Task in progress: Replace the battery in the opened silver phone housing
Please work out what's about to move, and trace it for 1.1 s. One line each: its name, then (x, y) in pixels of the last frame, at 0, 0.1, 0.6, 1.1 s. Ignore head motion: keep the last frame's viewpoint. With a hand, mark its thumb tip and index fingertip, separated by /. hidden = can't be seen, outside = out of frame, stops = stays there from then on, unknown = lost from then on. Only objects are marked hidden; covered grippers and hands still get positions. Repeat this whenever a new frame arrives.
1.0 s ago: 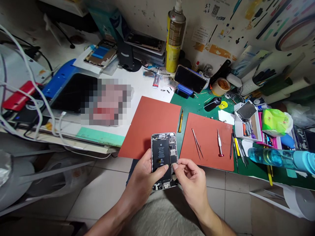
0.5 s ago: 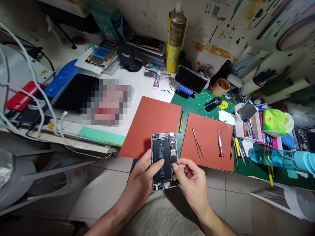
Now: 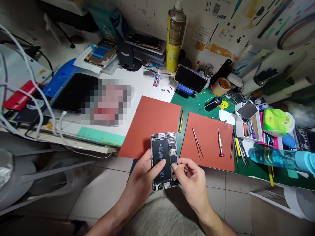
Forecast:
left hand: (170, 159)/(168, 148) (170, 157)/(169, 147) (155, 147)/(167, 145) (163, 153)/(165, 147)

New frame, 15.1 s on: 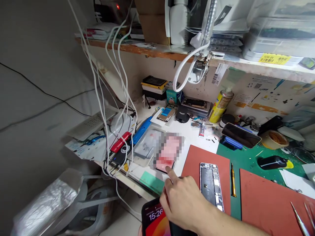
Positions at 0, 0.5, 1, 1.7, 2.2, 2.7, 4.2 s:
black-cased smartphone: hidden hidden (163, 223) outside (176, 234) (181, 230) (180, 226)
white charging cable: hidden hidden (119, 215) (135, 234) (137, 229) (140, 221) (138, 225)
right hand: (162, 192)/(166, 194) (170, 178)/(173, 179) outside outside outside outside outside/(185, 233)

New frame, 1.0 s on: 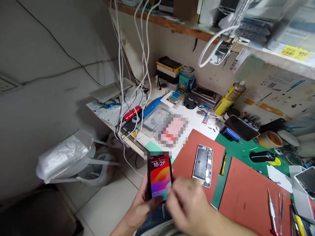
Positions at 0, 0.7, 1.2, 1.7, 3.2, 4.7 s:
black-cased smartphone: (160, 177) (170, 188) (170, 185) (174, 184) stops
white charging cable: (128, 163) (139, 177) (141, 174) (143, 170) stops
left hand: (163, 196)/(161, 168) (175, 215)/(170, 177) (175, 211)/(168, 175) (164, 181)/(170, 169) (162, 182)/(167, 172) (164, 179)/(175, 174)
right hand: (168, 189)/(171, 204) (178, 196)/(175, 197) (181, 192)/(174, 196) (188, 190)/(181, 198) (181, 202)/(176, 187) (181, 201)/(176, 187)

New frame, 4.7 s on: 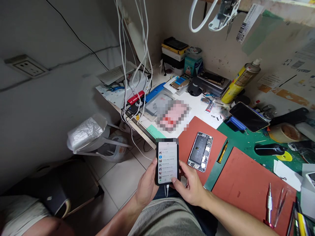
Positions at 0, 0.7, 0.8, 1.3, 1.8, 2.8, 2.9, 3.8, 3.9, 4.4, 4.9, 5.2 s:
right hand: (173, 179)/(169, 167) (173, 179)/(170, 165) (173, 179)/(170, 165) (173, 179)/(170, 165) (173, 179)/(169, 164) (173, 179)/(170, 166) (173, 179)/(170, 165) (173, 178)/(170, 164) (173, 176)/(170, 165) (173, 175)/(170, 165) (174, 172)/(170, 167) (175, 171)/(170, 168)

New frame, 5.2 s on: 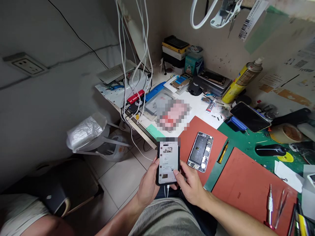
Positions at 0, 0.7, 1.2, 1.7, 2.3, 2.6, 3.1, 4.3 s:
left hand: (163, 159)/(169, 155) (162, 158)/(168, 155) (162, 158)/(168, 154) (167, 162)/(166, 153) (168, 168)/(167, 153) (166, 164)/(167, 152) (166, 164)/(166, 152) (161, 159)/(166, 151)
right hand: (175, 171)/(170, 168) (174, 173)/(170, 167) (174, 174)/(170, 166) (173, 178)/(169, 165) (172, 181)/(169, 164) (173, 180)/(169, 163) (172, 180)/(169, 163) (175, 178)/(169, 164)

